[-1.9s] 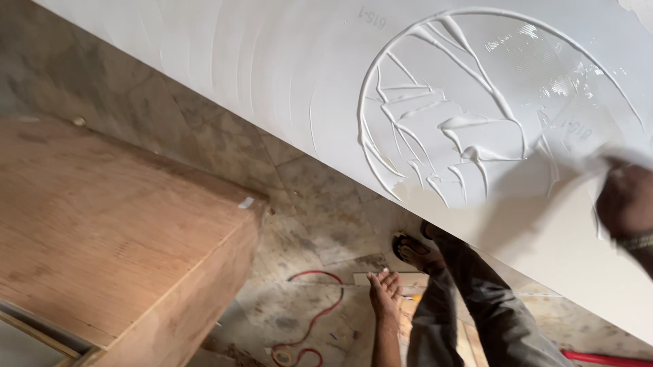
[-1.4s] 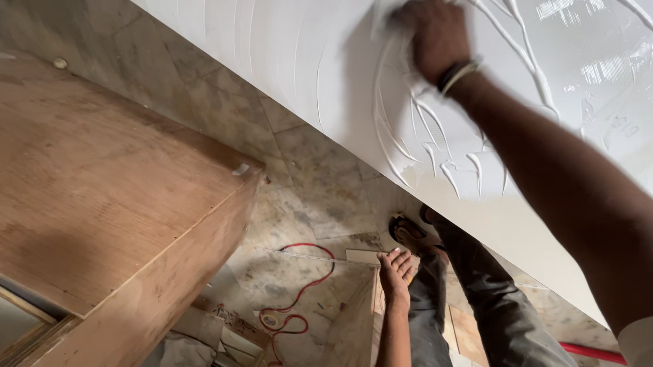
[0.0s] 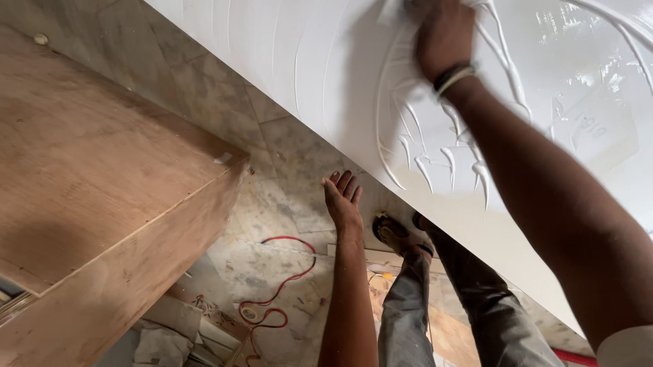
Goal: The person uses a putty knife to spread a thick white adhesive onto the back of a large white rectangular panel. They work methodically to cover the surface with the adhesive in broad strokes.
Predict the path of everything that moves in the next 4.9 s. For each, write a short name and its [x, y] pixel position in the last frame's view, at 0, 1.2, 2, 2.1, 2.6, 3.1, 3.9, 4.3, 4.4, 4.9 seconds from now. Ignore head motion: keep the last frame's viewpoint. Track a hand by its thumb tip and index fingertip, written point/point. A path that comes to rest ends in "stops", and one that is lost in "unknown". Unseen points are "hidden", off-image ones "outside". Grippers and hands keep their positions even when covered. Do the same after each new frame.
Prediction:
flat putty knife: [396, 10] outside [527, 266] [555, 277] outside [439, 253] outside [517, 117] [451, 112] [580, 224]
left hand: [322, 183]/[338, 174] [330, 199]/[352, 196] [383, 248]/[397, 244] [392, 240]/[406, 234] [382, 251]/[398, 247] [370, 280]/[388, 271] [459, 275]/[475, 268] [405, 288]/[424, 277] [407, 293]/[426, 282] [453, 300]/[469, 286]
right hand: [442, 35]/[429, 25] outside [562, 266]/[528, 254] [606, 273]/[577, 259] outside [450, 259]/[431, 252] outside [547, 56]/[525, 56] [483, 111]/[461, 120] [597, 245]/[576, 239]

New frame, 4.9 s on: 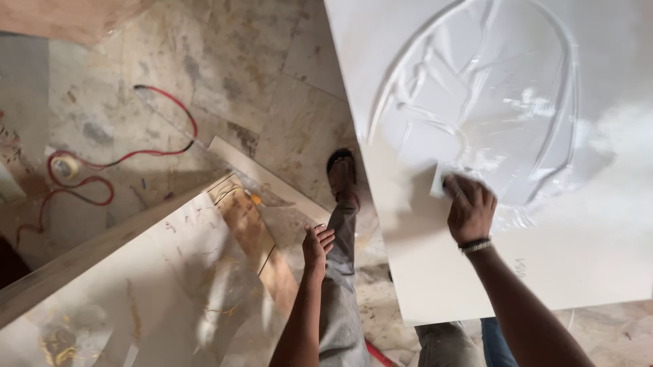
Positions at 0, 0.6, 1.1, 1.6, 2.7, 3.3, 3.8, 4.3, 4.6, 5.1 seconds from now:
flat putty knife: [445, 180] [622, 96] [375, 119] [491, 268] [480, 188] [507, 212] [442, 103] [567, 263] outside outside
left hand: [306, 228]/[325, 227] [350, 218]/[369, 218] [300, 235]/[320, 232] [355, 250]/[366, 246] [324, 244]/[345, 243] [379, 256]/[387, 251] [384, 265]/[387, 260] [390, 312]/[390, 302] [443, 358]/[437, 325] outside
right hand: [445, 203]/[435, 191] [613, 107]/[618, 94] [394, 128]/[377, 131] [511, 262]/[489, 256] [496, 190]/[481, 187] [532, 211]/[511, 212] [470, 109]/[452, 106] [581, 270]/[560, 250] outside outside

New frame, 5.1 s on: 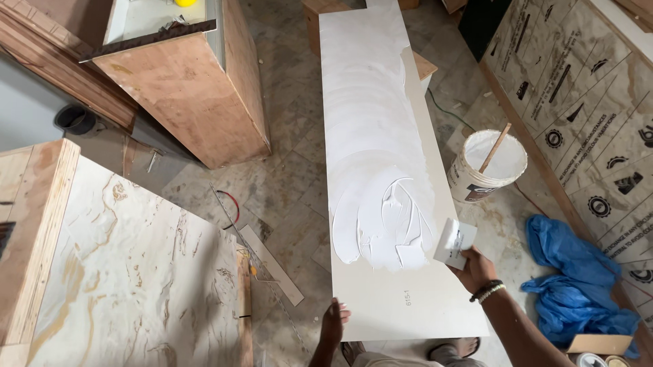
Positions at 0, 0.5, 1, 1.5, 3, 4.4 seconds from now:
flat putty knife: [455, 244] [465, 216] [465, 208] [445, 193] [335, 195] [341, 263]
left hand: [334, 292]/[347, 302] [352, 329]/[365, 323] [400, 356]/[409, 352] [431, 364]/[434, 353] [339, 332]/[332, 335] [328, 330]/[324, 332]
right hand: [463, 250]/[457, 239] [463, 242]/[468, 222] [458, 207]/[447, 216] [452, 212]/[445, 198] [346, 202]/[338, 194] [353, 264]/[340, 262]

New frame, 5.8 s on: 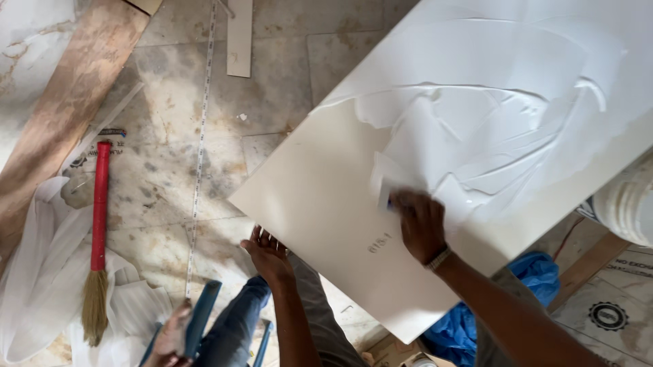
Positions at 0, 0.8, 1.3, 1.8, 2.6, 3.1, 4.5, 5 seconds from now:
flat putty knife: [391, 196] [537, 40] [354, 253] [493, 117] [402, 242] [433, 104] [324, 134] [311, 219]
left hand: [241, 245]/[259, 226] [311, 255]/[293, 261] [259, 289]/[281, 267] [282, 274]/[303, 260] outside outside stops
right hand: [408, 215]/[394, 196] [530, 51]/[543, 24] [365, 257]/[352, 253] [493, 129]/[491, 126] [415, 261]/[404, 241] [430, 126]/[438, 101] [324, 162]/[328, 131] [322, 228]/[309, 218]

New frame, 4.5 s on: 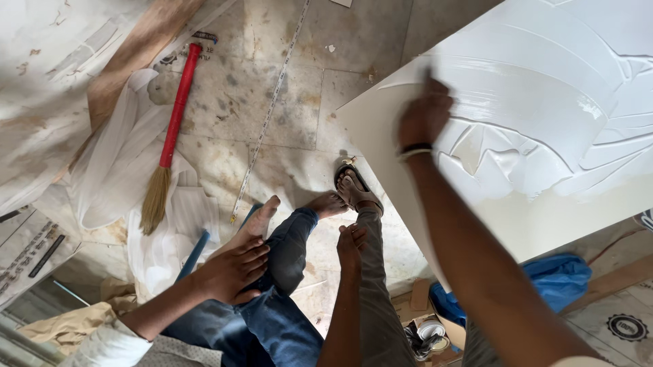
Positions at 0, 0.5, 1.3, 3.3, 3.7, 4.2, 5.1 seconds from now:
flat putty knife: [428, 76] [408, 151] [423, 94] hidden hidden hidden [470, 152]
left hand: [260, 294]/[263, 263] [261, 294]/[264, 263] [261, 292]/[266, 262] [361, 112]/[362, 94] [322, 131]/[318, 121] [322, 162]/[335, 158] [337, 217]/[345, 213]
right hand: [418, 105]/[432, 74] [415, 162]/[408, 148] [423, 125]/[429, 97] [606, 113]/[619, 115] [623, 109]/[627, 112] [632, 128]/[631, 137] [487, 163]/[478, 136]

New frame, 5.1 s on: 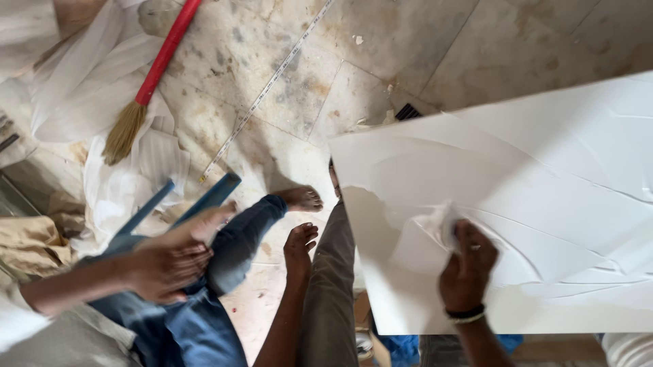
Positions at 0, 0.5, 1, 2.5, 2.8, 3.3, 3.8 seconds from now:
flat putty knife: [449, 226] outside hidden [515, 140] [350, 287] outside hidden
left hand: [298, 226]/[310, 223] [367, 278]/[338, 268] [373, 291]/[369, 284] [400, 304]/[381, 295] [397, 318]/[373, 303] [376, 326]/[364, 314] [384, 317]/[380, 307]
right hand: [462, 244]/[463, 216] outside [623, 171]/outside [509, 159]/[530, 142] [375, 288]/[356, 281] outside unknown

